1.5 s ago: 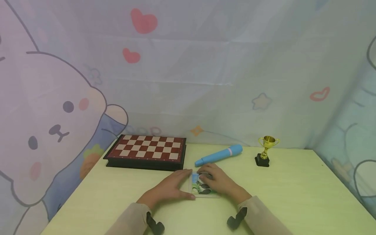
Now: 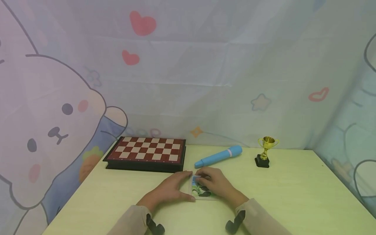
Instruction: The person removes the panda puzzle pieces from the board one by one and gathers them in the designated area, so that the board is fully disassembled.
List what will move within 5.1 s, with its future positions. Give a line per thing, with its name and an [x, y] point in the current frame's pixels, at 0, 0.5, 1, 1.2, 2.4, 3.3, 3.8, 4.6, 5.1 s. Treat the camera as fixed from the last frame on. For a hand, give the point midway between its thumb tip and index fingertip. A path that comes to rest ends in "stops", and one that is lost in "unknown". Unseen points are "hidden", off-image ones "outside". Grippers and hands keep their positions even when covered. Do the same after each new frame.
blue sky corner puzzle piece: [196, 178] [219, 172] [228, 176] stops
right hand: [194, 174] [215, 166] [224, 170] [224, 169] [195, 177] [196, 175] [197, 173] [198, 175] [199, 175]

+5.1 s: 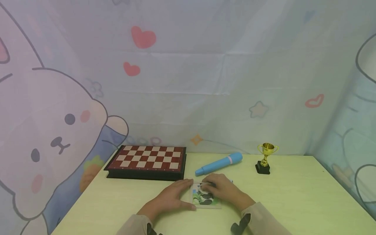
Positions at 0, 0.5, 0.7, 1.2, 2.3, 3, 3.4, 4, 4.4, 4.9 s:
panda head puzzle piece: [203, 185] [203, 185] [202, 185] [202, 183] [220, 178] [241, 184] [240, 184] [238, 184] [237, 184] hidden
right hand: [200, 182] [200, 180] [200, 179] [200, 178] [216, 171] [236, 176] [235, 176] [235, 177] [235, 176] [228, 174]

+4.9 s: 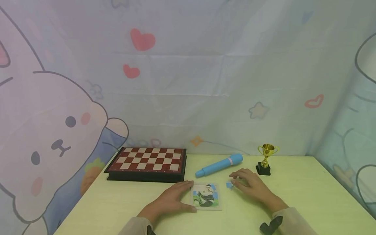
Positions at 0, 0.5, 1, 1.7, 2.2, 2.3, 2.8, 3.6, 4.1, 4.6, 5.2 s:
panda ear and sky corner puzzle piece: [213, 187] [213, 187] [212, 186] [212, 185] [212, 184] [212, 183] [213, 181] [242, 177] [251, 183] stops
right hand: [228, 176] [210, 180] [206, 182] [207, 182] [208, 180] [208, 179] [208, 177] [236, 173] [245, 175] [245, 177] [245, 178]

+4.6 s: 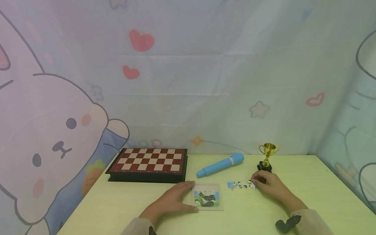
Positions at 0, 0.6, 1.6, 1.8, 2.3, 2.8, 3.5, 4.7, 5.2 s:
right hand: [246, 177] [247, 178] [247, 176] [246, 176] [231, 177] [197, 185] [196, 190] stops

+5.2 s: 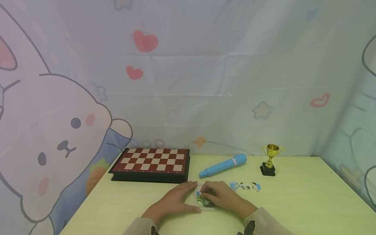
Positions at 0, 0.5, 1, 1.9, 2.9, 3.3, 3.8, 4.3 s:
sky and bamboo edge puzzle piece: [200, 195] [200, 195] [202, 194] [232, 189] [235, 195] stops
right hand: [199, 189] [199, 190] [201, 188] [229, 184] [232, 189] [232, 189] [232, 190] [232, 186]

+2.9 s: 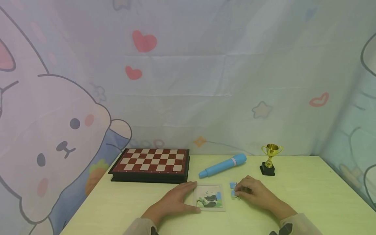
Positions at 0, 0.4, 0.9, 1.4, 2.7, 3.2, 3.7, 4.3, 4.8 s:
right hand: [232, 189] [231, 189] [232, 190] [232, 186] [212, 184] [205, 190] stops

